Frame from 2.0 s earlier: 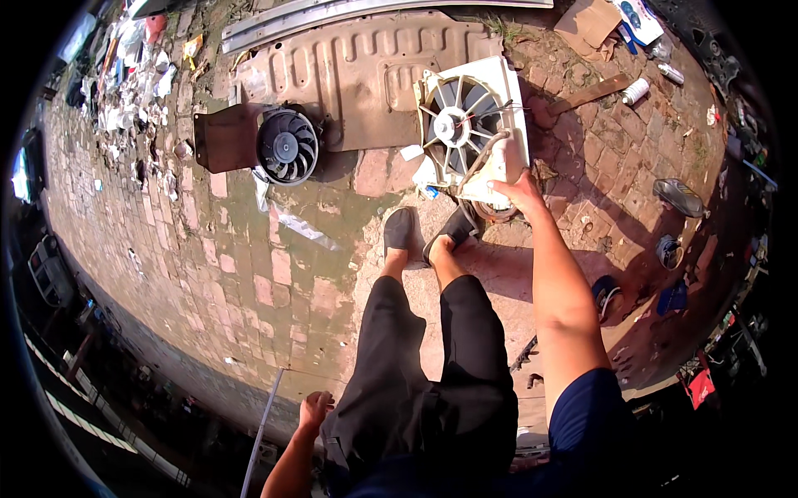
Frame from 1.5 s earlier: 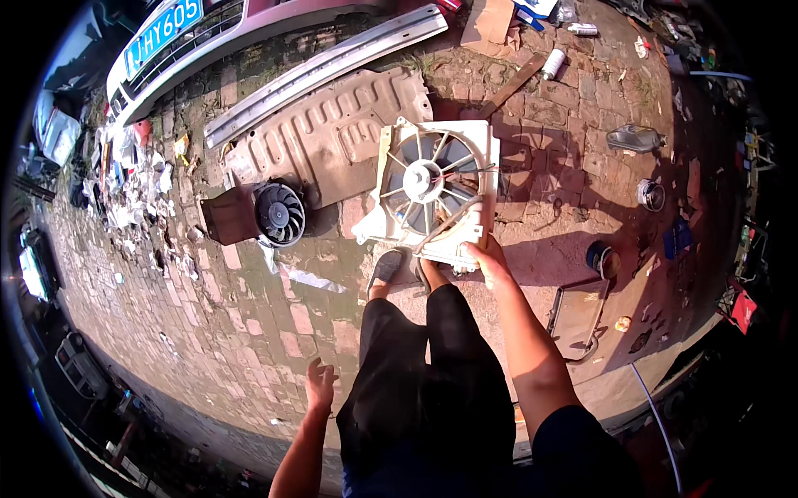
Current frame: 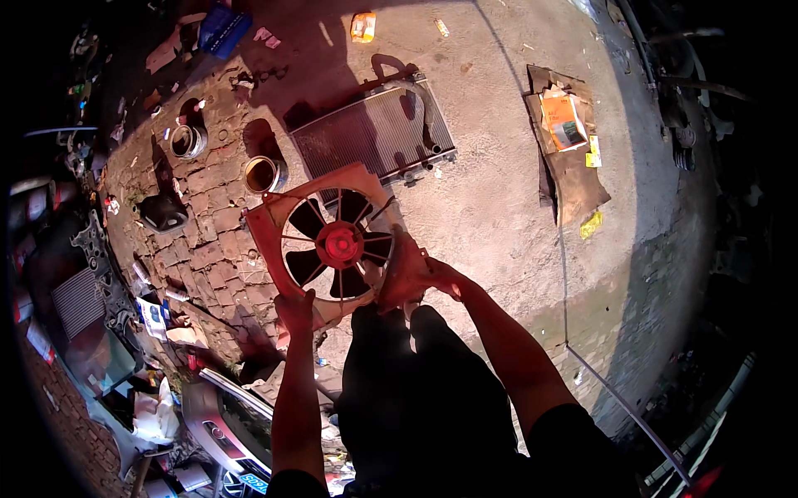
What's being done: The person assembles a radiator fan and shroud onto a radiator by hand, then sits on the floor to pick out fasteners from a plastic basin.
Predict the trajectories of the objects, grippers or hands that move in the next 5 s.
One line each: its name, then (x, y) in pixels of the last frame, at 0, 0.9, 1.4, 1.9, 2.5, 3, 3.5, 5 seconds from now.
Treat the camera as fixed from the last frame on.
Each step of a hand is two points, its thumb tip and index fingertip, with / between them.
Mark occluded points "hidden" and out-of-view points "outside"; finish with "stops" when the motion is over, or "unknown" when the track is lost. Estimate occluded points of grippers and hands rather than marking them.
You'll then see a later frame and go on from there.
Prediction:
radiator fan with white shroud: (334, 245) (320, 245) (301, 224) (267, 241) (295, 241) (313, 236) (348, 190) (412, 120)
left hand: (310, 291)/(286, 294) (299, 290)/(271, 298) (276, 276)/(257, 286) (251, 288)/(232, 296) (277, 289)/(251, 293) (293, 269)/(271, 273) (327, 214)/(307, 216) (395, 146)/(380, 153)
right hand: (409, 278)/(407, 265) (393, 271)/(397, 258) (373, 226)/(373, 220) (346, 231)/(352, 245) (372, 223)/(372, 238) (441, 189)/(443, 198) (432, 144)/(433, 156) (448, 111)/(451, 118)

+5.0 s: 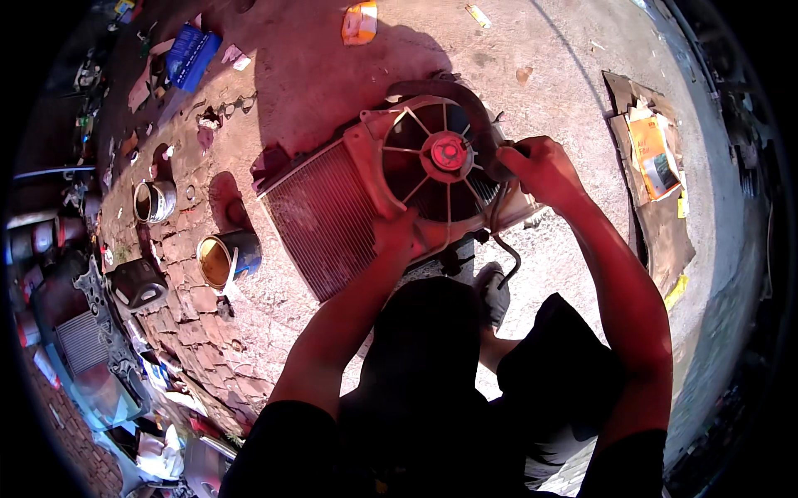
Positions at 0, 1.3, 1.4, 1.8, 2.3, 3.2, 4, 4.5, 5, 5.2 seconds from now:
left hand: (412, 209)/(392, 217) (378, 206)/(385, 212) (378, 201)/(385, 210) (379, 196)/(377, 207) (382, 200)/(379, 207) (396, 189)/(388, 209) (384, 185)/(385, 205) (380, 182)/(385, 201) (391, 183)/(393, 197) (378, 208)/(379, 216)
right hand: (501, 152)/(507, 163) (497, 170)/(507, 166) (510, 160)/(528, 150) (497, 168)/(510, 173) (509, 159)/(516, 168) (513, 156)/(521, 165) (519, 173)/(523, 172) (517, 172)/(523, 174) (512, 192)/(528, 175) (512, 192)/(531, 171)

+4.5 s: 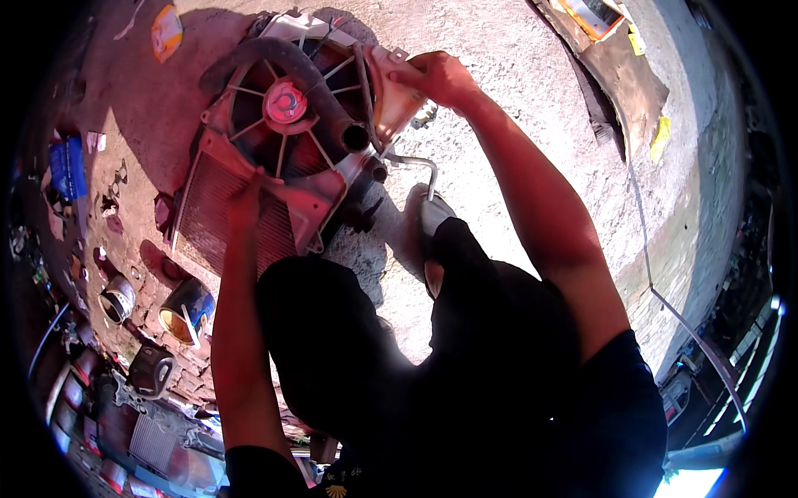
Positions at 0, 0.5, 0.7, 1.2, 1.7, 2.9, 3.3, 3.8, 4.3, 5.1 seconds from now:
left hand: (258, 167)/(275, 180) (265, 164)/(280, 173) (270, 193)/(279, 197) (309, 245)/(308, 226) (313, 245)/(310, 228) (310, 246)/(310, 230) (308, 247)/(307, 232) (310, 247)/(307, 232) (312, 246)/(309, 231) (267, 266)/(273, 246)
right hand: (393, 76)/(409, 71) (401, 100)/(417, 69) (398, 102)/(416, 63) (414, 89)/(429, 67) (412, 94)/(434, 70) (407, 101)/(434, 80) (408, 100)/(434, 80) (415, 95)/(439, 70) (418, 91)/(437, 73) (486, 51)/(489, 44)

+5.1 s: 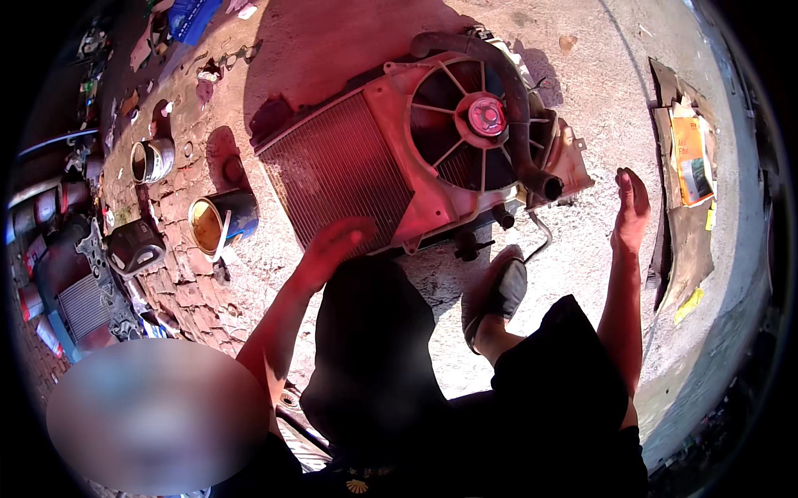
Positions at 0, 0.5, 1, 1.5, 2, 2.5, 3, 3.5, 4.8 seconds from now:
left hand: (360, 237)/(369, 222) (363, 400)/(387, 353) (401, 497)/(420, 472) outside/(410, 491) outside unknown
right hand: (624, 175)/(622, 167) (578, 434)/(569, 415) (593, 446)/(573, 420) (540, 466)/(561, 436) outside unknown

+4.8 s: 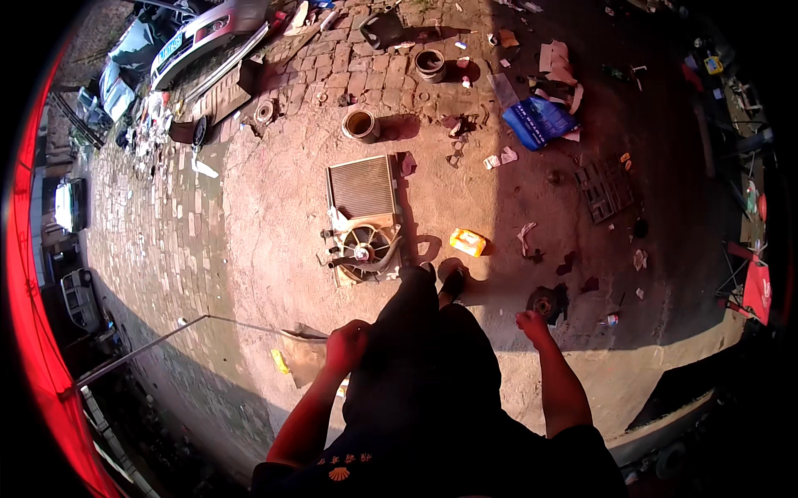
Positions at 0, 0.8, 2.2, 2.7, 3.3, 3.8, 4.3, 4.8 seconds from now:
radiator fan with white shroud: (363, 249) (363, 249) (363, 249) (363, 249) (372, 258) (346, 250) (384, 189) (623, 168)
car radiator with rubber hose: (363, 205) (363, 205) (363, 205) (363, 205) (368, 211) (352, 190) (446, 107) (677, 160)
left hand: (362, 329)/(365, 326) (374, 224)/(373, 209) (314, 295)/(323, 294) (305, 249)/(309, 254) (328, 234)/(327, 239) (304, 215)/(293, 225) (347, 109)/(323, 115) (633, 91)/(617, 72)
right hand: (517, 313)/(516, 316) (525, 177)/(524, 183) (401, 168)/(409, 173) (402, 223)/(414, 230) (411, 210)/(419, 220) (396, 201)/(396, 216) (466, 185)/(466, 187) (666, 222)/(656, 222)

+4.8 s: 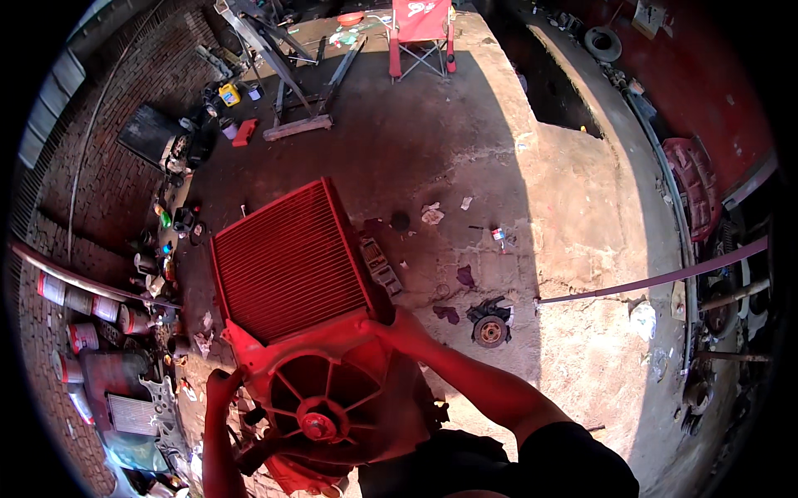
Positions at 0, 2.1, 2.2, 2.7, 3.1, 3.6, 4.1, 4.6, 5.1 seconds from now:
radiator fan with white shroud: (322, 401) (527, 17) (517, 14) outside outside outside outside outside outside
car radiator with rubber hose: (297, 289) (536, 5) (522, 1) outside outside outside outside outside outside
left hand: (244, 367)/(233, 382) (511, 4)/(500, 5) (499, 4)/(488, 5) outside outside outside outside outside outside
right hand: (366, 326)/(373, 323) (555, 21)/(554, 27) (546, 17)/(546, 23) outside/(506, 1) outside outside outside outside outside

